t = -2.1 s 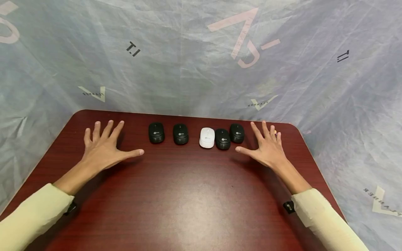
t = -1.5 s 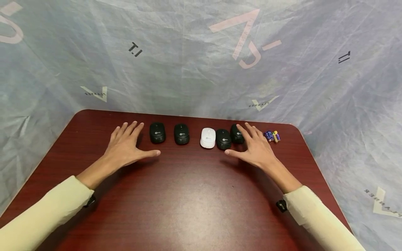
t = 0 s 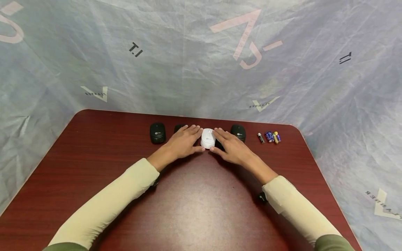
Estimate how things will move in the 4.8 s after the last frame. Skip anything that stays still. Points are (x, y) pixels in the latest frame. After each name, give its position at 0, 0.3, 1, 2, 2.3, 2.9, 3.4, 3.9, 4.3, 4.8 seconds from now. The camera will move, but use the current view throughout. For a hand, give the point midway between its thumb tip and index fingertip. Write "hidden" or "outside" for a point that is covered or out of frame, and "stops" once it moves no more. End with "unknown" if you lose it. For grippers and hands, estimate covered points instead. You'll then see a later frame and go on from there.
white computer mouse: (208, 138) (208, 138) (207, 143) (207, 141) (208, 143) (209, 153) (203, 158) stops
left hand: (204, 139) (207, 140) (205, 147) (207, 140) (208, 138) (206, 144) (206, 152) (203, 148) (203, 148) (205, 151)
right hand: (213, 140) (212, 140) (210, 147) (210, 141) (211, 138) (212, 143) (208, 148) (204, 151) (204, 151) (208, 146)

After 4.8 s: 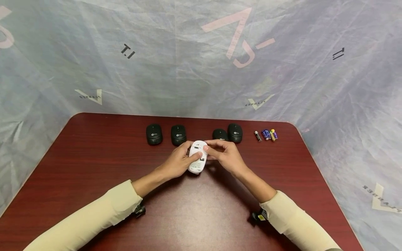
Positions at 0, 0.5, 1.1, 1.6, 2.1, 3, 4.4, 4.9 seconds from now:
white battery cover: (202, 148) (203, 149) (206, 146) (211, 159) (215, 163) stops
left hand: (201, 150) (202, 153) (200, 156) (194, 154) (194, 153) (197, 155) stops
right hand: (204, 146) (205, 147) (209, 142) (213, 154) (217, 161) (218, 161) (250, 144) (261, 135)

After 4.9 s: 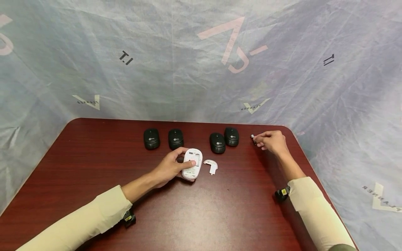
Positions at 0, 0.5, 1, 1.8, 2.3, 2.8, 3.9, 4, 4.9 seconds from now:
black and silver battery: (254, 139) (254, 139) (252, 139) (249, 140) (248, 141) (248, 141) (237, 140) (234, 142) (207, 155)
right hand: (257, 138) (256, 140) (254, 141) (253, 142) (250, 142) (250, 142) (238, 139) (235, 141) (209, 154)

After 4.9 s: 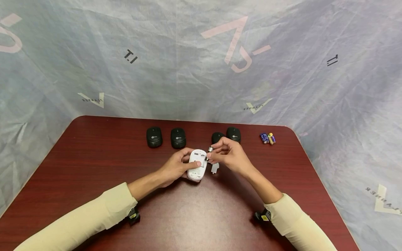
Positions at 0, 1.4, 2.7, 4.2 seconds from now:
black and silver battery: (209, 153) (203, 161) (197, 158) (198, 160)
right hand: (211, 153) (203, 161) (214, 158) (213, 159)

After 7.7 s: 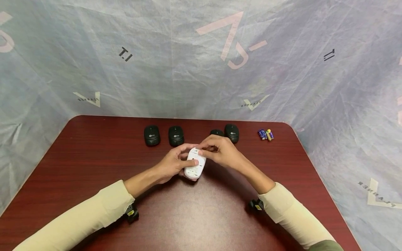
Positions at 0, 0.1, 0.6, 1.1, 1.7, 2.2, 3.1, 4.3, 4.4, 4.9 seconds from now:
white computer mouse: (195, 164) (194, 161) (195, 156) (196, 153) (194, 151) (192, 151) (186, 158) (180, 153) (178, 153) (163, 152)
left hand: (200, 155) (199, 152) (197, 146) (198, 146) (196, 142) (191, 143) (188, 148) (182, 154) (180, 154) (162, 153)
right hand: (198, 151) (199, 150) (196, 155) (200, 156) (198, 151) (197, 152) (192, 155) (187, 154) (187, 154) (196, 148)

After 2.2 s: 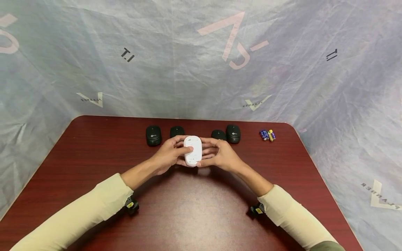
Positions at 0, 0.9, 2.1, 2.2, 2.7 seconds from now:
white computer mouse: (193, 151) (188, 158) (181, 153) (180, 154) (164, 152)
left hand: (193, 143) (190, 148) (183, 154) (181, 154) (163, 153)
right hand: (198, 152) (194, 155) (188, 154) (188, 154) (198, 148)

